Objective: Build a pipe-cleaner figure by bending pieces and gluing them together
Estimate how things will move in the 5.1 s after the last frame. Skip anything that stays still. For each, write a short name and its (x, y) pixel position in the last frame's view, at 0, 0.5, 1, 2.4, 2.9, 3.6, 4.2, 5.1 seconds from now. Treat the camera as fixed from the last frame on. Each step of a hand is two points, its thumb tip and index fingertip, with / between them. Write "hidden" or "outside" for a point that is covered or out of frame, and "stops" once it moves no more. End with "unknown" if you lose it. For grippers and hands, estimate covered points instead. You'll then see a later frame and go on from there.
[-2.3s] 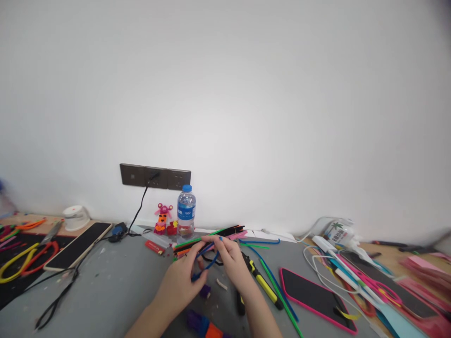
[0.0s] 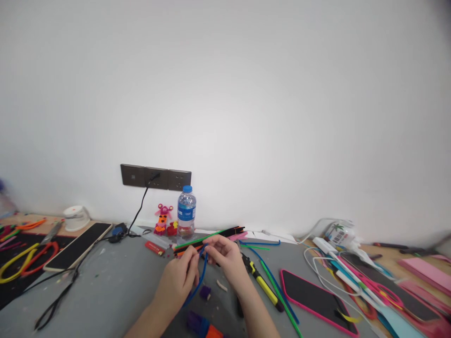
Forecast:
long blue pipe cleaner: (203, 269) (205, 270) (186, 281) (177, 242) (181, 245) (183, 246) (189, 246) (198, 250)
yellow and black pliers: (252, 271) (252, 271) (252, 271) (252, 271) (240, 272) (243, 272) (246, 272) (246, 272)
left hand: (198, 255)/(198, 269) (203, 256)/(204, 270) (202, 251)/(195, 275) (188, 238)/(194, 242) (193, 242)/(194, 250) (195, 244)/(198, 243) (197, 248)/(204, 244) (204, 257)/(210, 247)
right hand: (205, 246)/(205, 244) (205, 248)/(206, 250) (203, 253)/(204, 256) (199, 252)/(204, 253) (229, 253)/(230, 245) unknown

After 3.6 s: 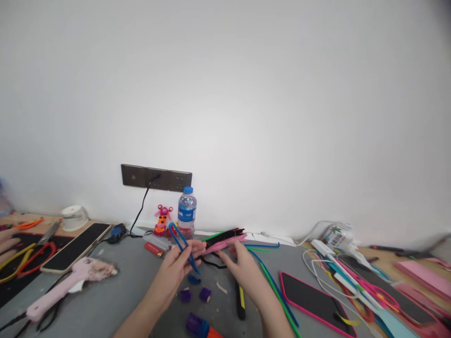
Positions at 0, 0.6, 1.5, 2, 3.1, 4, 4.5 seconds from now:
long blue pipe cleaner: (183, 247) (190, 247) (199, 251) (218, 239) (219, 243) (218, 256) (221, 272)
left hand: (196, 245)/(199, 245) (198, 249)/(205, 245) (204, 258)/(210, 249) (208, 262)/(206, 262) (207, 268)/(208, 280) (215, 283)/(218, 302) (215, 296)/(214, 322)

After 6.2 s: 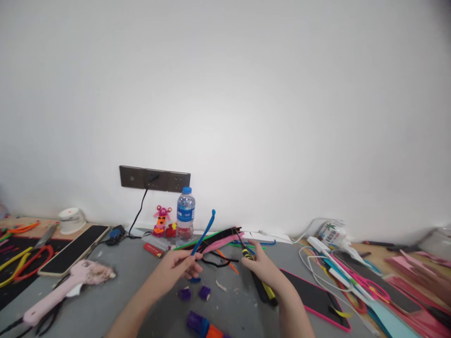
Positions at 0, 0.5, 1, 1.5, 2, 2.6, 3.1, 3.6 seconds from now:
long blue pipe cleaner: (204, 234) (203, 234) (207, 240) (206, 243) (200, 237) (198, 235) (184, 230) (203, 242)
yellow and black pliers: (254, 265) (259, 251) (255, 266) (246, 263) (236, 261) (231, 259) (254, 249) (242, 257)
cut length of blue pipe cleaner: hidden hidden hidden hidden hidden hidden (188, 223) (202, 236)
left hand: (198, 255)/(202, 259) (198, 252)/(198, 265) (199, 258)/(198, 272) (196, 258)/(194, 272) (186, 253)/(180, 268) (184, 249)/(180, 264) (173, 241)/(175, 250) (182, 249)/(185, 254)
right hand: (242, 258)/(244, 241) (259, 238)/(238, 225) (256, 261)/(229, 250) (244, 268)/(226, 254) (225, 259)/(215, 244) (218, 258)/(208, 233) (244, 235)/(240, 220) (232, 250)/(242, 237)

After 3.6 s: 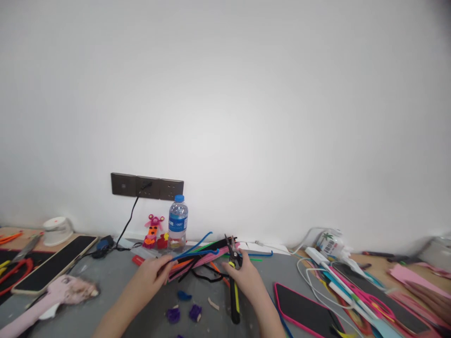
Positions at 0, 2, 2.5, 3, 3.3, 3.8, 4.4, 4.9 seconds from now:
long blue pipe cleaner: (195, 253) hidden (234, 267) (208, 274) (192, 260) (200, 260) (215, 250) (215, 257)
cut length of blue pipe cleaner: (194, 247) (228, 256) hidden hidden hidden hidden hidden hidden
left hand: (172, 262)/(176, 267) (185, 272)/(190, 280) (188, 269)/(190, 274) (205, 294)/(197, 303) (196, 276)/(187, 288) (188, 268)/(185, 284) (179, 299)/(183, 296) (177, 300)/(179, 301)

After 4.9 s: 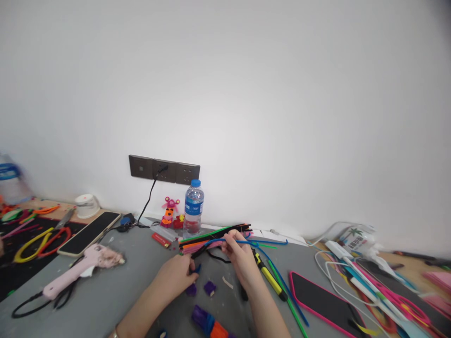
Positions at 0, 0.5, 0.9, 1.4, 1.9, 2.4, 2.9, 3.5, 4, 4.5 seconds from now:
small folded blue pipe-cleaner piece: (197, 269) (212, 281) (206, 251) (203, 248) (203, 246) (206, 245) (208, 250) (209, 251) (211, 250) (214, 256)
left hand: (193, 275)/(194, 275) (208, 285)/(206, 288) (210, 253)/(204, 251) (209, 251)/(206, 244) (205, 250)/(207, 244) (201, 248)/(201, 247) (201, 250)/(206, 247) (202, 253)/(207, 250) (204, 251)/(209, 253) (205, 255)/(209, 257)
right hand: (224, 233)/(230, 242) (232, 231)/(225, 228) (230, 233)/(230, 236) (216, 243)/(214, 242) (211, 245)/(213, 246) (221, 239)/(219, 242) (217, 241)/(221, 242) (215, 240)/(222, 243) (217, 240)/(219, 244) (222, 253)/(220, 253)

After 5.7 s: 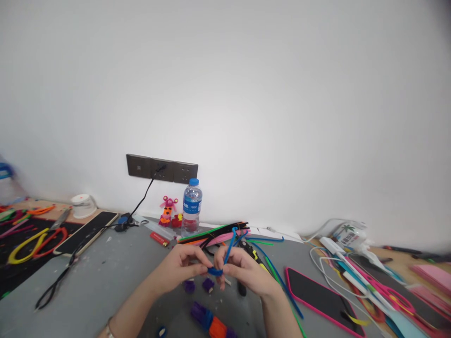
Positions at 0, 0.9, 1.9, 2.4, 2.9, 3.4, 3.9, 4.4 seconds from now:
long blue pipe cleaner: (228, 252) (232, 237) (222, 241) (223, 254) (224, 246) (225, 243) (227, 245) (223, 242)
small folded blue pipe-cleaner piece: (214, 271) (208, 260) (202, 263) hidden hidden hidden hidden hidden
left hand: (211, 267)/(210, 268) (208, 259)/(204, 258) (209, 247)/(202, 257) (218, 282)/(210, 287) (212, 260)/(213, 275) (208, 257)/(211, 273) (206, 255)/(215, 257) (208, 254)/(211, 246)
right hand: (221, 269)/(220, 270) (221, 240)/(220, 240) (211, 247)/(210, 248) (214, 263)/(217, 261) (212, 248)/(217, 247) (212, 246)/(217, 245) (212, 246)/(220, 247) (217, 242)/(222, 242)

